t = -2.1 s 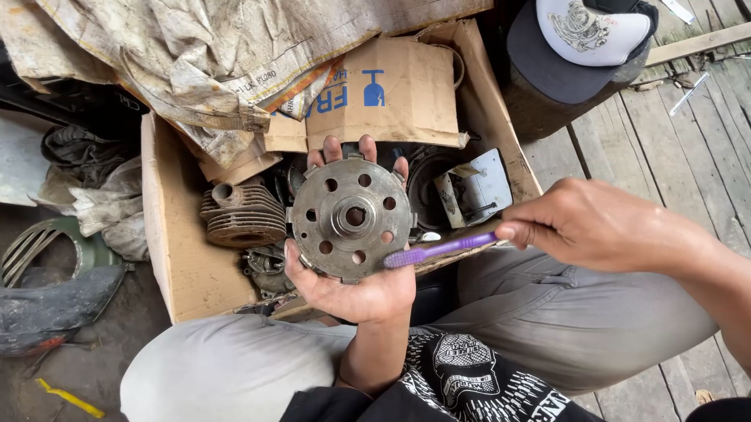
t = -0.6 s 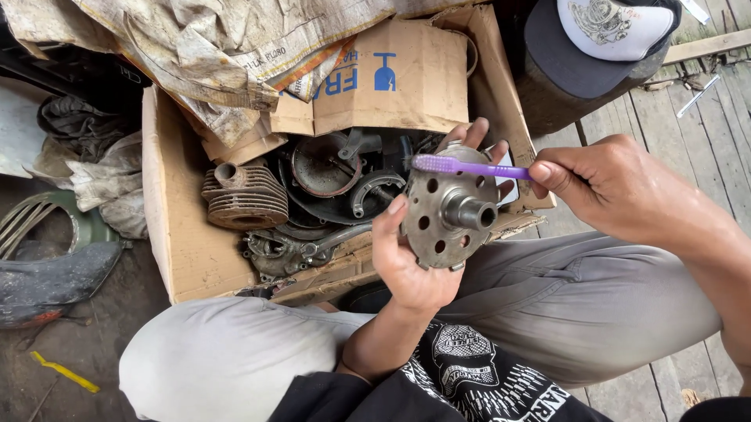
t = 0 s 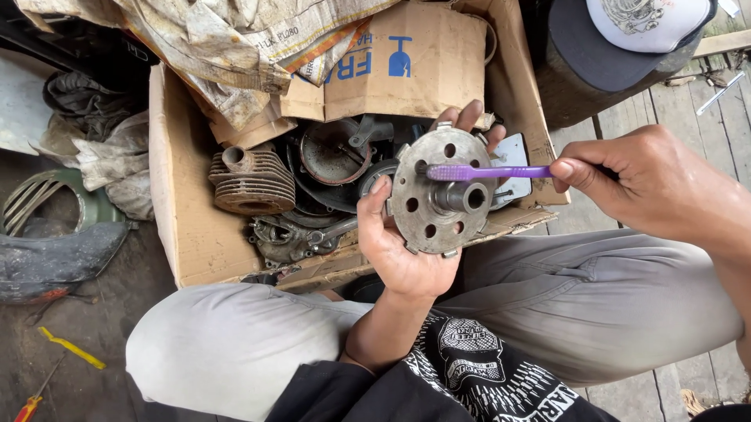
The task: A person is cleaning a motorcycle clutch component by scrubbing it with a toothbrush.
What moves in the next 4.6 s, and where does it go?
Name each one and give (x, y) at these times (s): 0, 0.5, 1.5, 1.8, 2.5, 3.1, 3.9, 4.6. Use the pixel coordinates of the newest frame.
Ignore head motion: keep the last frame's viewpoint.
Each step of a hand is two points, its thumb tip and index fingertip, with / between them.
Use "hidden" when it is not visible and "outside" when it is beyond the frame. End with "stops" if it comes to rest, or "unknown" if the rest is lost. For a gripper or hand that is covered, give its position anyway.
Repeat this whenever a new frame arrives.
round metal clutch plate: (444, 191) (428, 192) (456, 198) (448, 198) (395, 191) (395, 190) (396, 193) (389, 190)
purple toothbrush: (510, 172) (519, 154) (528, 155) (528, 154) (499, 226) (493, 235) (505, 208) (497, 230)
left hand: (379, 178)/(453, 114) (362, 183)/(434, 111) (407, 186)/(478, 122) (395, 185)/(469, 120) (325, 200)/(376, 116) (327, 202)/(372, 120) (327, 208)/(370, 121) (320, 205)/(361, 116)
right hand: (559, 171)/(559, 194) (574, 152)/(569, 170) (571, 146)/(566, 148) (572, 145)/(569, 150) (549, 220)/(543, 218) (542, 228)/(540, 225) (553, 205)/(546, 203) (543, 228)/(542, 229)

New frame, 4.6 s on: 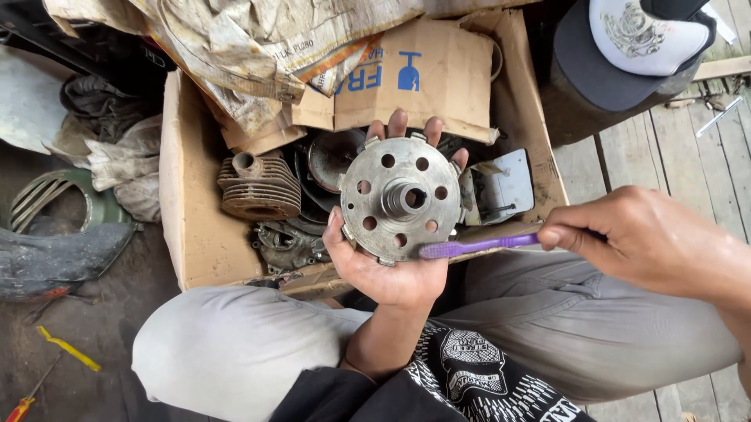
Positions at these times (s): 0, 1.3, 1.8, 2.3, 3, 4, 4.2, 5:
purple toothbrush: (502, 243) (516, 225) (516, 207) (527, 184) (512, 214) (501, 234) (512, 193) (502, 237)
right hand: (549, 242)/(547, 243) (559, 225)/(564, 236) (564, 220)/(560, 235) (577, 191)/(577, 206) (561, 218)/(570, 240) (555, 232)/(550, 232) (566, 199)/(568, 214) (554, 233)/(549, 237)

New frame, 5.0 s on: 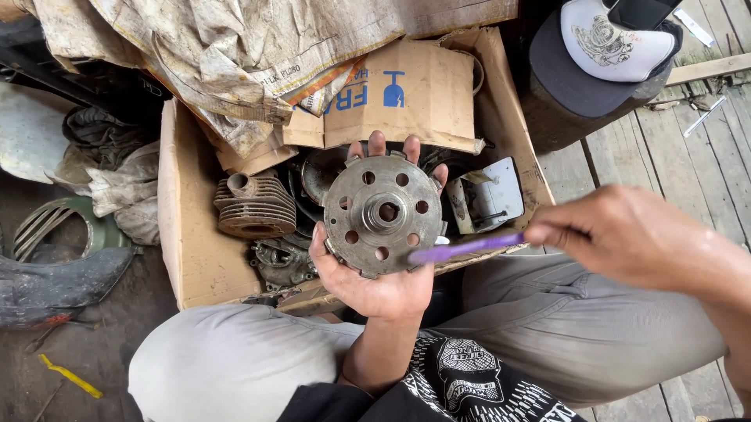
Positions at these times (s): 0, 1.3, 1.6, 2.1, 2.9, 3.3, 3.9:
round metal clutch plate: (383, 215) (384, 213) (383, 210) (387, 216) (361, 217) (384, 217) (386, 217)
purple toothbrush: (487, 244) (485, 246) (492, 231) (502, 181) (502, 222) (509, 185) (508, 185)
left hand: (318, 226)/(353, 151) (319, 225)/(355, 147) (318, 222)/(354, 147) (315, 239)/(354, 151) (291, 244)/(326, 159) (313, 237)/(353, 154) (315, 237)/(352, 152)
right hand: (535, 238)/(533, 242) (542, 233)/(536, 240) (544, 228)/(540, 239) (549, 192)/(559, 217) (551, 225)/(559, 242) (557, 190)/(558, 214) (557, 188)/(559, 206)

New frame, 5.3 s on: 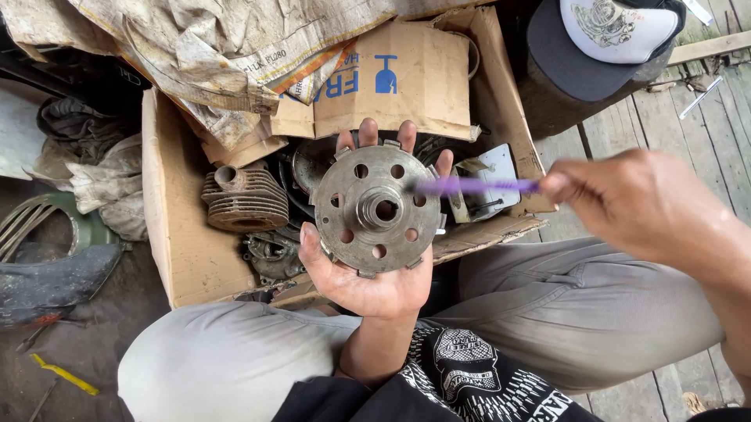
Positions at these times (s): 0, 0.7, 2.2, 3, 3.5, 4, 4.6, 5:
purple toothbrush: (499, 185) (487, 203) (503, 176) (482, 240) (497, 190) (495, 213) (493, 214) (501, 181)
right hand: (554, 186)/(554, 197) (536, 203)/(553, 226) (561, 181)/(558, 193) (536, 235)/(534, 236) (556, 195)/(545, 208) (544, 214)/(544, 219) (538, 217)/(537, 222) (548, 194)/(548, 199)

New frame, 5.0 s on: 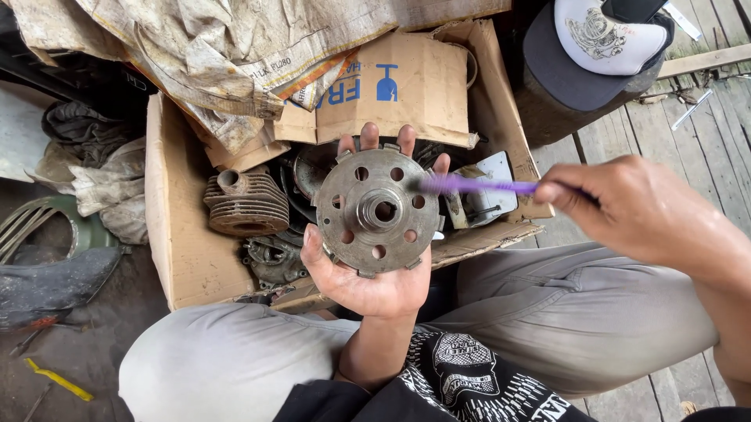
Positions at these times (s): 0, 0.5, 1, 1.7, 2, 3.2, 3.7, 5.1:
round metal clutch plate: (378, 210) (378, 211) (376, 212) (375, 210) (379, 208) (395, 213) (425, 218) (410, 220)
purple toothbrush: (499, 186) (475, 251) (491, 203) (482, 227) (478, 255) (492, 186) (500, 186) (494, 206)
left hand: (309, 229)/(345, 146) (310, 230)/(344, 145) (307, 231)/(343, 147) (307, 230)/(340, 148) (313, 227)/(347, 145) (332, 232)/(371, 141) (373, 235)/(419, 139) (352, 251)/(398, 146)
right hand: (545, 199)/(545, 204) (516, 252)/(534, 261) (536, 210)/(546, 225) (526, 236)/(540, 249) (526, 240)/(533, 251) (535, 211)/(523, 202) (539, 193)/(547, 214) (538, 222)/(551, 249)

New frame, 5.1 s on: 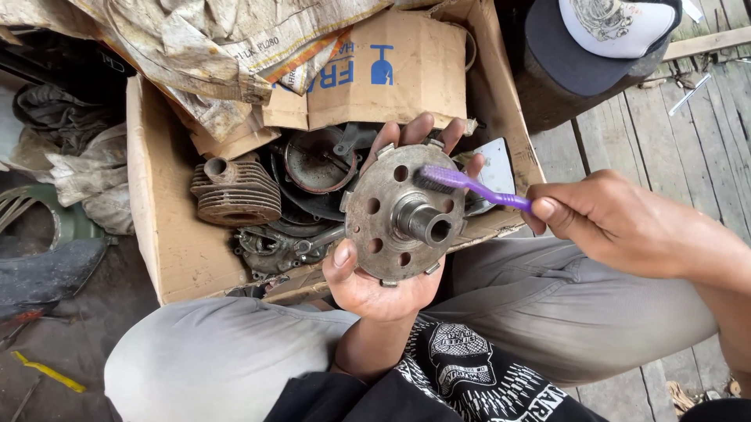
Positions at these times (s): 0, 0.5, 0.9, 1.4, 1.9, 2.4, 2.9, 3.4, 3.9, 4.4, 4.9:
round metal clutch plate: (406, 212) (399, 214) (403, 215) (405, 215) (406, 220) (406, 215) (406, 212) (372, 205) (381, 200) stops
purple toothbrush: (493, 195) (500, 178) (489, 201) (496, 176) (500, 183) (493, 194) (491, 202) (481, 238) (487, 206) (489, 189) (490, 204)
left hand: (344, 246)/(393, 131) (336, 244)/(383, 134) (339, 246)/(389, 134) (338, 245)/(392, 130) (342, 251)/(391, 135) (342, 247)/(394, 131) (346, 243)/(396, 129) (302, 237)/(335, 131) (311, 223)/(349, 128) (306, 219)/(343, 129) (305, 216)/(345, 124)
right hand: (538, 212)/(551, 240) (551, 196)/(549, 221) (537, 214)/(537, 234) (534, 188)/(539, 207) (551, 184)/(536, 201) (544, 199)/(533, 212) (530, 213)/(529, 225) (523, 243)/(537, 255) (529, 215)/(527, 225) (542, 195)/(528, 209) (542, 208)/(534, 218)

